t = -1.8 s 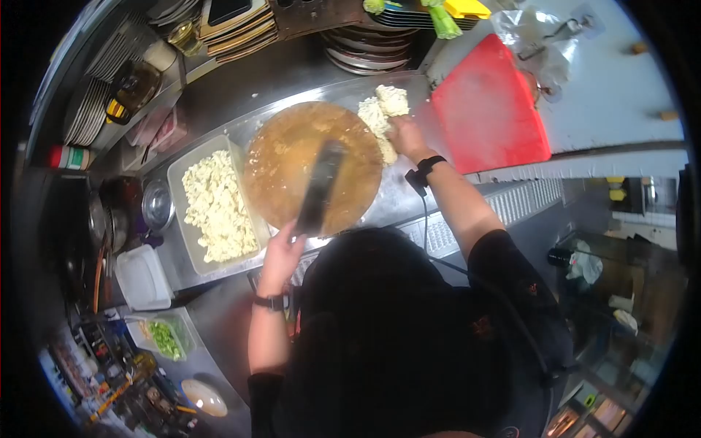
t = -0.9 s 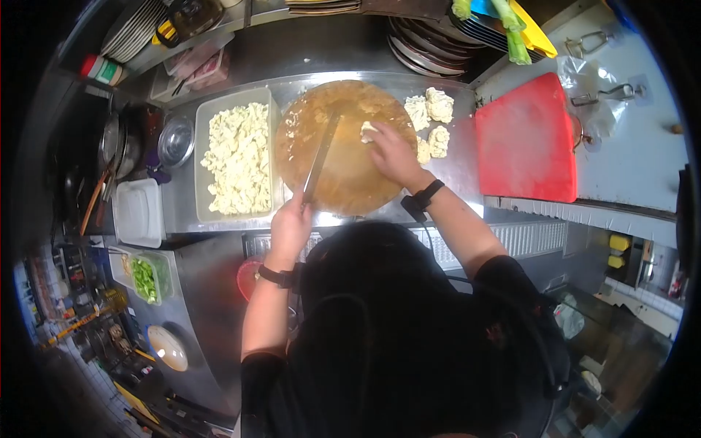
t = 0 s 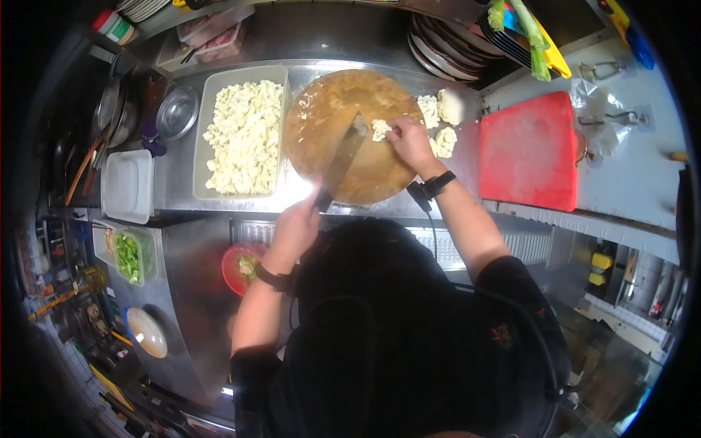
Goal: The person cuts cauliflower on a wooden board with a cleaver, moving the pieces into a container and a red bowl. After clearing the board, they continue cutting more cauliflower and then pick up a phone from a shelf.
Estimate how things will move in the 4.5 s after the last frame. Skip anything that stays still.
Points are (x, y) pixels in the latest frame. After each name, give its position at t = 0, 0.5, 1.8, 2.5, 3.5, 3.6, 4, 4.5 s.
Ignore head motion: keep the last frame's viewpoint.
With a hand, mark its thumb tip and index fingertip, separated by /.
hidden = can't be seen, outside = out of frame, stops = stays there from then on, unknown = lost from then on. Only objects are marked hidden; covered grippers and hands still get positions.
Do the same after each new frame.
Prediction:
steel cleaver: (343, 160) (348, 163) (354, 159) (355, 154) (352, 149) (344, 151) (380, 157) (347, 143)
small cauliflower floret: (380, 130) (383, 130) (371, 131) (374, 133) (374, 135) (369, 138) (345, 129) (345, 129)
left hand: (314, 211)/(318, 176) (324, 212)/(326, 177) (322, 221)/(334, 186) (320, 216)/(332, 180) (323, 200)/(328, 164) (321, 203)/(324, 168) (341, 202)/(351, 168) (319, 190)/(320, 154)
right hand: (387, 134)/(390, 127) (389, 135)/(392, 129) (378, 129)/(378, 125) (385, 134)/(386, 130) (387, 137)/(389, 136) (386, 141)/(386, 136) (461, 144)/(461, 128) (428, 161)/(436, 145)

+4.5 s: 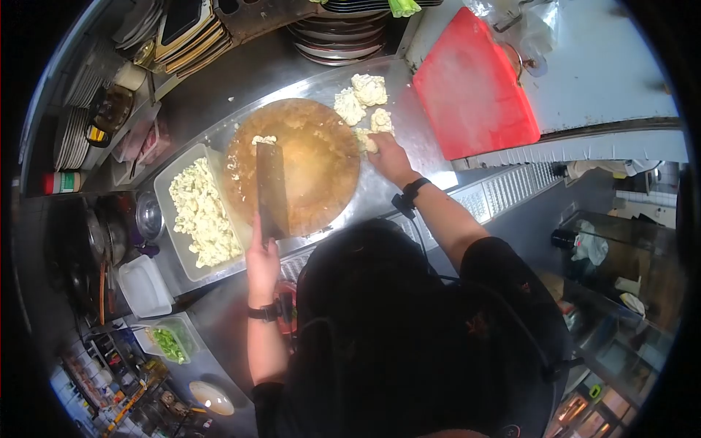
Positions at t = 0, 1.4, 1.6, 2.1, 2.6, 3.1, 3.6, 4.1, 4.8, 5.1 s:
steel cleaver: (272, 188) (281, 188) (280, 188) (291, 175) (260, 191) (224, 227) (257, 213) (281, 184) (290, 181) (278, 189)
medium cauliflower chunk: (366, 141) (306, 141) (307, 141) (311, 139) (300, 140) (302, 140) (304, 140) (316, 140) (315, 139) (319, 151)
left hand: (269, 239)/(252, 211) (282, 239)/(266, 210) (282, 237)/(270, 207) (291, 226)/(277, 193) (269, 252)/(250, 224) (253, 282)/(225, 264) (268, 271)/(248, 249) (282, 247)/(271, 218) (288, 227)/(278, 198) (283, 236)/(266, 208)
right hand: (368, 156)/(369, 136) (313, 156)/(313, 134) (312, 156)/(315, 135) (316, 155)/(319, 134) (298, 149)/(296, 130) (264, 149)/(263, 140) (307, 156)/(311, 123) (322, 144)/(320, 125) (321, 144)/(320, 128) (321, 154)/(326, 140)

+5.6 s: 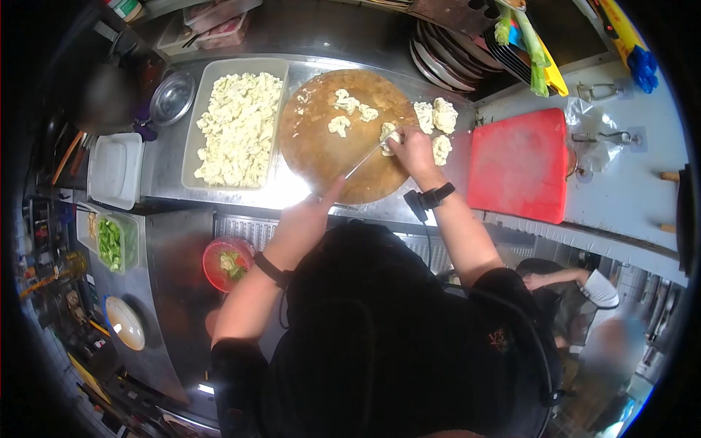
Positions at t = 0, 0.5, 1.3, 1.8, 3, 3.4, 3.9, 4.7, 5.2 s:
steel cleaver: (367, 157) (360, 159) (372, 159) (358, 158) (361, 163) (356, 160) (368, 166) (342, 160) (349, 170)
medium cauliflower chunk: (390, 138) (387, 143) (388, 140) (388, 143) (387, 147) (390, 147) (390, 149) (383, 149) (378, 148)
left hand: (320, 211)/(340, 178) (328, 208)/(350, 175) (325, 211)/(348, 176) (317, 210)/(330, 176) (319, 210)/(335, 175) (316, 211)/(328, 180) (321, 219)/(345, 184) (304, 216)/(312, 181) (311, 220)/(320, 186)
right hand: (390, 141)/(399, 135) (386, 146)/(395, 137) (388, 151)/(398, 141) (389, 151)/(396, 140) (393, 155)/(397, 146) (392, 154)/(397, 145) (393, 156)/(398, 147) (389, 154)/(393, 141) (383, 154)/(386, 150)

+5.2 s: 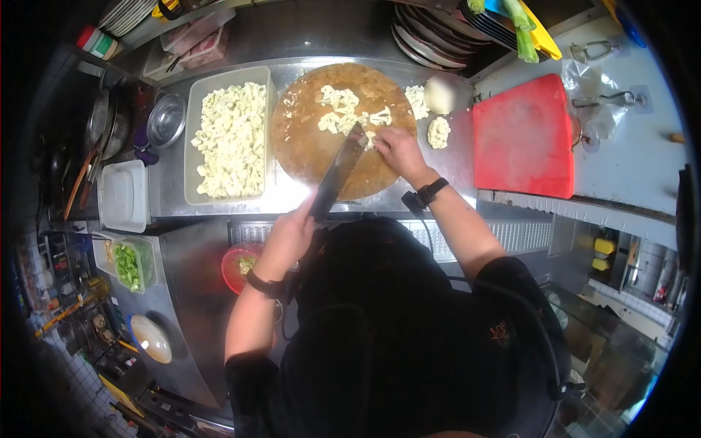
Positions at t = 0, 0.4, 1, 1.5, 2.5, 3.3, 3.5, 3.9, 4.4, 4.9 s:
steel cleaver: (341, 168) (348, 159) (329, 119) (314, 126) (230, 145) (364, 133) (394, 154) (296, 100) (306, 121) (316, 139)
rounded cauliflower chunk: (438, 132) (438, 132) (438, 132) (438, 132) (438, 132) (438, 132) (438, 132) (446, 139) (415, 107) (365, 106)
bunch of chopped cauliflower: (344, 109) (344, 109) (352, 120) (341, 125) (232, 129) hidden hidden hidden hidden hidden
left hand: (310, 221)/(314, 187) (320, 206)/(324, 172) (297, 173)/(312, 131) (312, 169)/(295, 143) (251, 189)/(221, 170) (328, 182)/(329, 148) (352, 181)/(364, 153) (284, 139)/(278, 107) (293, 173)/(292, 137) (297, 196)/(290, 158)
right hand: (376, 145)/(379, 141) (377, 147)/(380, 144) (356, 150)/(366, 97) (335, 147)/(342, 96) (221, 150)/(221, 109) (452, 136)/(449, 114) (447, 144)/(433, 124) (450, 140)/(456, 133) (424, 105)/(430, 112) (370, 116)/(385, 109)

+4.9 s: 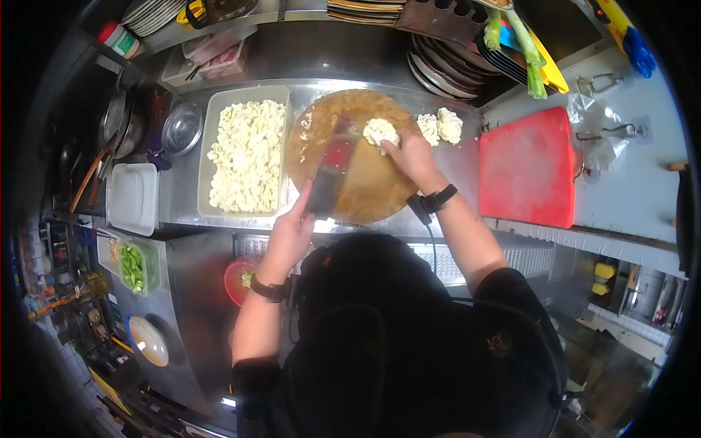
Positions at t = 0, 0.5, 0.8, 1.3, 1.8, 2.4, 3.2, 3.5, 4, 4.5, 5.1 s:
steel cleaver: (333, 164) (354, 163) (358, 159) (361, 165) (356, 162) (347, 160) (302, 164) (310, 166) (328, 175) (333, 171) (312, 136)
rounded cauliflower chunk: (380, 134) (386, 133) (387, 134) (390, 134) (392, 135) (400, 133) stops
cauliflower slice: hidden hidden hidden hidden hidden (376, 128) (355, 144) (359, 144) (361, 146) (356, 148) (356, 141)
left hand: (311, 218)/(307, 181) (331, 210)/(331, 173) (337, 205)/(337, 167) (337, 205)/(341, 171) (330, 205)/(336, 173) (323, 207)/(325, 170) (295, 218)/(287, 184) (300, 219)/(293, 184) (308, 228)/(308, 194) (309, 227)/(321, 190) (297, 199)/(300, 165)
right hand: (384, 143)/(398, 138) (388, 138)/(401, 138) (389, 137)/(399, 136) (392, 137)/(398, 134) (394, 139)/(398, 126) (400, 145)/(406, 126) (355, 168)/(361, 161) (358, 149)/(363, 139) (362, 148)/(368, 141) (358, 147)/(367, 146) (364, 149)/(369, 134)

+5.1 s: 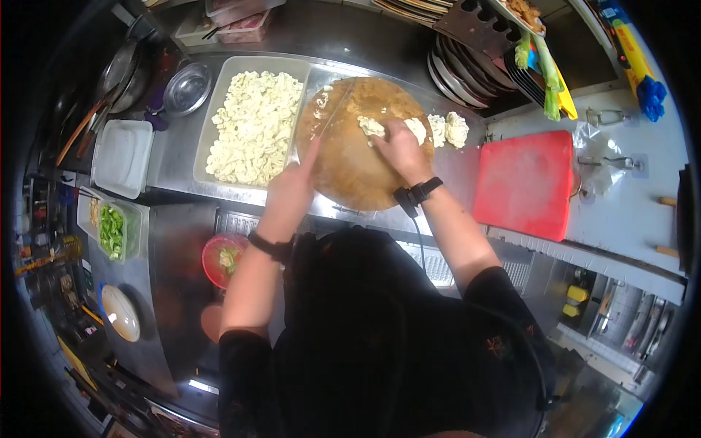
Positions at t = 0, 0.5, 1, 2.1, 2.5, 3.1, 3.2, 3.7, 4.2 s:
steel cleaver: (333, 114) (353, 156) (346, 157) (345, 157) (341, 154) (352, 154) (349, 156) (348, 156) (370, 172)
cauliflower slice: (371, 128) (371, 126) (369, 127) (373, 136) (375, 140) stops
left hand: (306, 176)/(316, 140) (300, 211)/(325, 180) (300, 207)/(329, 175) (308, 201)/(320, 167) (311, 205)/(319, 172) (303, 200)/(321, 171) (302, 198)/(320, 167) (308, 194)/(321, 163) (325, 213)/(341, 183)
right hand: (378, 137)/(385, 123) (378, 133)/(378, 127) (377, 136)/(378, 119) (381, 145)/(380, 140) (384, 146)/(383, 143) (385, 146)/(383, 144) (385, 146)/(383, 144) (386, 149)/(383, 147) (419, 137)/(427, 121)

